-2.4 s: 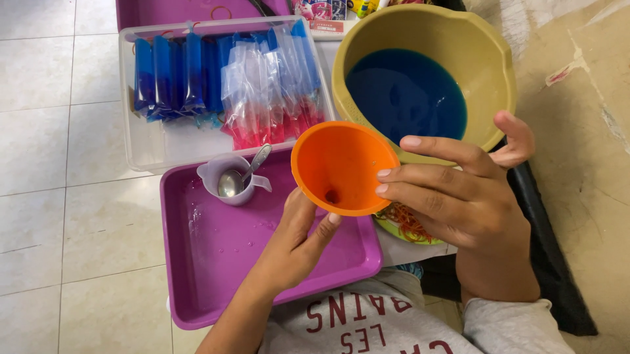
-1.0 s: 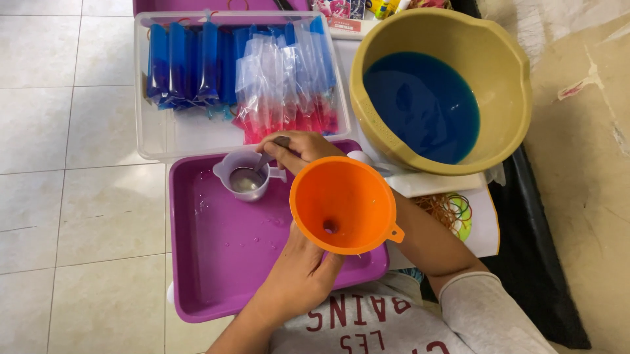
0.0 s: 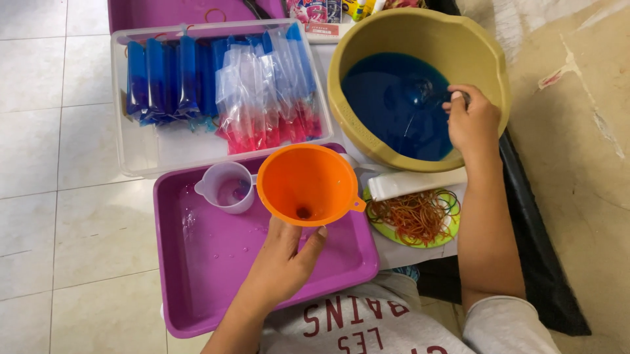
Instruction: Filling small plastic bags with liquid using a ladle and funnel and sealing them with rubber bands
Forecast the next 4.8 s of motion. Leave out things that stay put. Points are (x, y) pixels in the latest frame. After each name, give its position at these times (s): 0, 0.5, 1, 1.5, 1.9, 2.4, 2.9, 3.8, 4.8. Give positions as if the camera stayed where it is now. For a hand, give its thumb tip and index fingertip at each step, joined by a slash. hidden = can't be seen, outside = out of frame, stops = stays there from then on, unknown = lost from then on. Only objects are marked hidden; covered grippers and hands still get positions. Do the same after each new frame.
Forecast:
orange plastic funnel: (307, 185) (307, 185) (310, 183) (309, 181) (312, 180) (319, 184) (313, 200) (313, 200) (302, 184)
metal ladle: (441, 96) (403, 98) (435, 93) (434, 85) (447, 76) (434, 120) (437, 155) (402, 150) (414, 106)
left hand: (322, 229)/(322, 199) (324, 231)/(322, 200) (326, 232)/(324, 198) (324, 233)/(321, 200) (327, 231)/(324, 194) (330, 230)/(325, 189) (330, 229)/(330, 206) (328, 231)/(328, 220) (322, 227)/(322, 212)
right hand: (459, 93)/(447, 90) (435, 93)/(422, 91) (465, 88)/(452, 86) (481, 88)/(465, 82) (512, 73)/(490, 68) (534, 94)/(502, 98) (544, 146)/(508, 144) (493, 137)/(465, 131) (451, 91)/(433, 95)

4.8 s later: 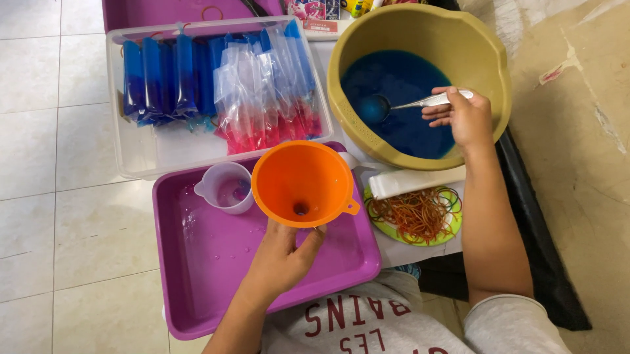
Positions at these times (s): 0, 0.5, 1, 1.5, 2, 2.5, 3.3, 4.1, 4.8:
orange plastic funnel: (302, 184) (302, 186) (310, 183) (316, 201) (318, 209) (318, 194) (317, 188) stops
metal ladle: (413, 103) (428, 96) (453, 73) (431, 136) (438, 156) (435, 163) (430, 80) (407, 113) (441, 90)
left hand: (322, 227)/(322, 211) (323, 228)/(321, 216) (327, 230)/(327, 221) (330, 236)/(334, 223) stops
right hand: (450, 88)/(432, 92) (480, 84)/(457, 85) (536, 53)/(508, 53) (544, 100)/(509, 112) (564, 131)/(520, 140) (586, 184)/(530, 176) (496, 77)/(474, 76) (435, 93)/(418, 100) (495, 85)/(478, 85)

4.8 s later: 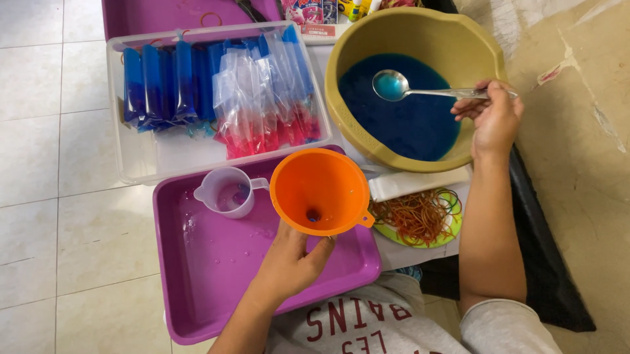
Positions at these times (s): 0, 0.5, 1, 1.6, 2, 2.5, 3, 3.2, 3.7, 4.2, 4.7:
orange plastic funnel: (320, 192) (322, 193) (322, 205) (325, 202) (328, 196) (329, 202) (327, 207) (328, 207) (330, 216) (330, 205) (335, 208)
metal ladle: (439, 92) (466, 78) (449, 142) (418, 171) (419, 175) (421, 185) (427, 184) (432, 185) (431, 184) (425, 188) (425, 182)
left hand: (331, 238)/(333, 224) (333, 239)/(338, 221) (337, 243)/(343, 228) (337, 242)/(343, 212) (335, 242)/(340, 207) (337, 245)/(342, 213) (338, 242)/(345, 218) (338, 245)/(344, 223) (336, 245)/(344, 226) (338, 241)/(343, 218) (340, 243)/(346, 221)
right hand: (492, 87)/(476, 87) (540, 66)/(521, 66) (553, 96)/(519, 112) (519, 140)/(493, 156) (523, 153)/(493, 162) (527, 163)/(496, 173) (535, 168)/(502, 176) (542, 172)/(509, 181) (538, 178)/(507, 182) (531, 181)/(503, 186) (528, 172)/(498, 180)

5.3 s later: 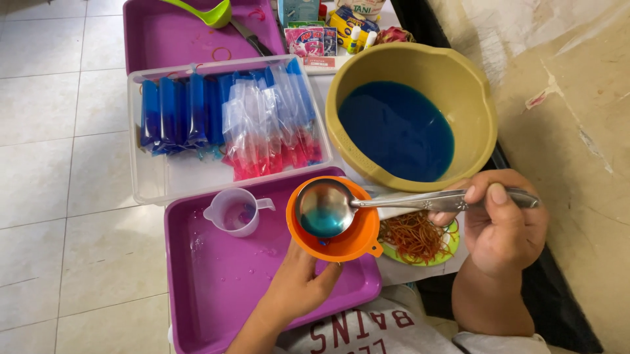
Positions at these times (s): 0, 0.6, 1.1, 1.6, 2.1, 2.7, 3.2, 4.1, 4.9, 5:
orange plastic funnel: (334, 224) (335, 222) (333, 223) (328, 223) (330, 216) (333, 215) (330, 217) (317, 207) (314, 215) (314, 220)
metal ladle: (409, 201) (412, 199) (417, 194) (427, 199) (431, 222) (438, 117) (413, 136) (439, 121) (428, 162) (424, 168)
left hand: (339, 258)/(346, 229) (341, 254)/(348, 230) (339, 254)/(342, 231) (338, 249)/(341, 233) (337, 250)/(341, 232) (341, 254)/(343, 235) (340, 254)/(339, 236) (326, 247)/(330, 242) (316, 233)/(331, 221) (313, 233)/(330, 218)
right hand: (492, 191)/(468, 198) (505, 196)/(478, 201) (516, 197)/(489, 202) (541, 211)/(510, 213) (544, 287)/(535, 267) (500, 121)/(483, 117) (436, 127)/(424, 127) (495, 112)/(478, 115) (538, 133)/(510, 145) (530, 141)/(506, 152)

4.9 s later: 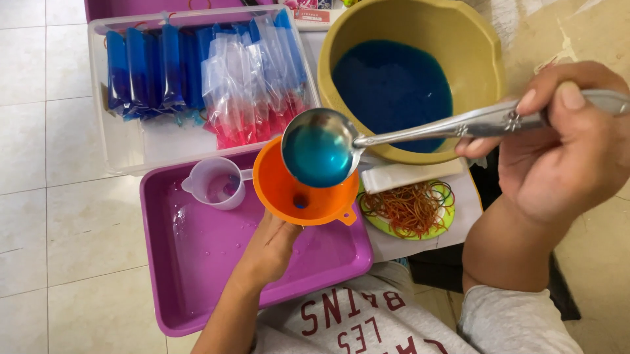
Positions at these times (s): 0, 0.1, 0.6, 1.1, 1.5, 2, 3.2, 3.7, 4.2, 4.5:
metal ladle: (431, 130) (427, 137) (422, 148) (421, 148) (422, 148) (424, 150) (425, 87) (430, 75) (414, 96) (440, 84)
left hand: (304, 208)/(320, 195) (300, 208)/(319, 192) (297, 207)/(319, 199) (296, 208)/(315, 200) (294, 207)/(312, 203) (293, 211)/(303, 218) (297, 212)/(308, 218) (298, 211)/(308, 216) (299, 210)/(310, 214) (301, 209)/(312, 211)
right hand: (564, 96)/(528, 111) (554, 105)/(524, 119) (560, 118)/(522, 137) (566, 122)/(525, 146) (572, 130)/(527, 150) (580, 146)/(530, 155) (516, 70)/(490, 74) (454, 68)/(442, 67) (456, 76)/(437, 82) (495, 66)/(471, 71)

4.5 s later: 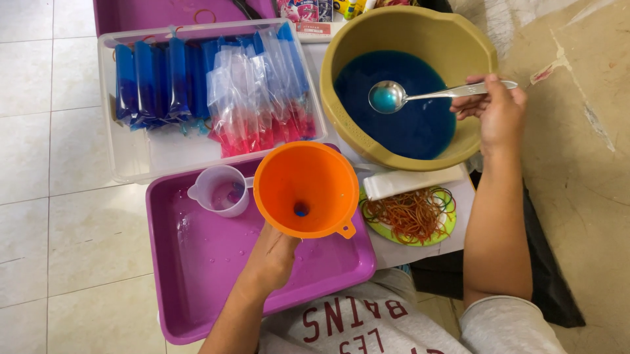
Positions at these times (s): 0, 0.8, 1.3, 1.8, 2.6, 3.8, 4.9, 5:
orange plastic funnel: (306, 190) (307, 187) (305, 199) (307, 200) (307, 201) (296, 190) (295, 183) (295, 183)
metal ladle: (437, 94) (460, 81) (432, 141) (431, 149) (431, 153) (416, 146) (446, 89) (447, 74)
left hand: (303, 217)/(314, 219) (303, 217)/(313, 204) (302, 218)/(319, 200) (303, 217)/(320, 196) (303, 218)/(320, 200) (294, 221)/(317, 213) (294, 224)/(323, 217) (295, 223)/(323, 217)
right hand: (490, 77)/(467, 82) (565, 50)/(543, 62) (555, 104)/(521, 123) (554, 120)/(519, 138) (562, 130)/(525, 151) (584, 145)/(530, 149) (539, 86)/(518, 78) (519, 75)/(500, 60)

